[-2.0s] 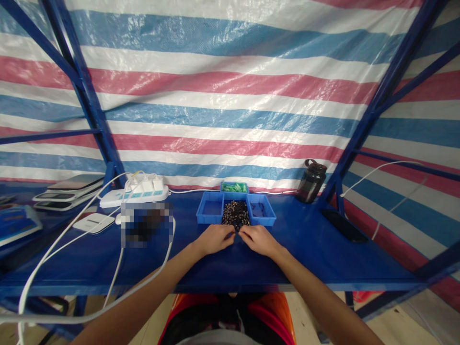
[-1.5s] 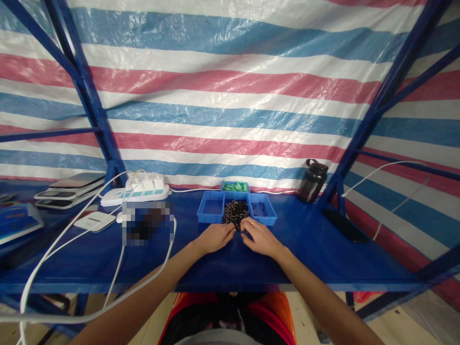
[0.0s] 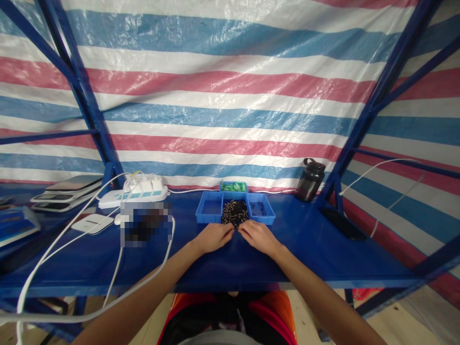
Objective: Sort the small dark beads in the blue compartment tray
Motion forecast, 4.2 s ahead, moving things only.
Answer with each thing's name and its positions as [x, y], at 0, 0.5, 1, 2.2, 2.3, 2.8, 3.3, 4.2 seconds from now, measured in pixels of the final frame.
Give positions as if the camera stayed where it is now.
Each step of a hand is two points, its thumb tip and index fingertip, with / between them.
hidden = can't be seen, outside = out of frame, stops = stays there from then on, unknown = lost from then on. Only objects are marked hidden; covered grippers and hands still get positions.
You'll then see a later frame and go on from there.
left hand: [233, 232]/[231, 235] [234, 231]/[234, 229] [233, 230]/[231, 234] [226, 228]/[226, 224] [225, 228]/[225, 225] [226, 228]/[225, 226] [232, 235]/[228, 235] [231, 236]/[228, 236]
right hand: [241, 231]/[241, 232] [242, 229]/[241, 230] [242, 230]/[241, 231] [250, 221]/[248, 221] [245, 229]/[244, 231] [243, 232]/[242, 234] [245, 227]/[242, 222] [241, 219]/[240, 219]

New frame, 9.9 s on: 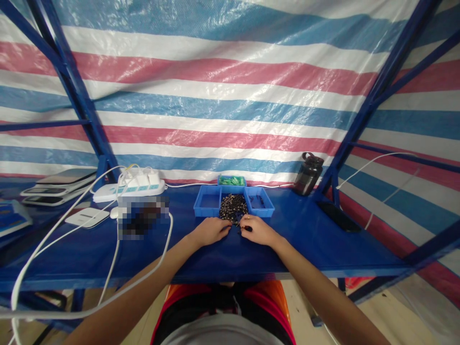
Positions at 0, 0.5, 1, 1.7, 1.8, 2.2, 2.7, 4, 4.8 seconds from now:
right hand: [243, 230]/[243, 234] [238, 229]/[237, 233] [241, 228]/[240, 226] [241, 227]/[236, 222] [241, 226]/[237, 222] [240, 231]/[239, 227] [239, 230]/[239, 232] stops

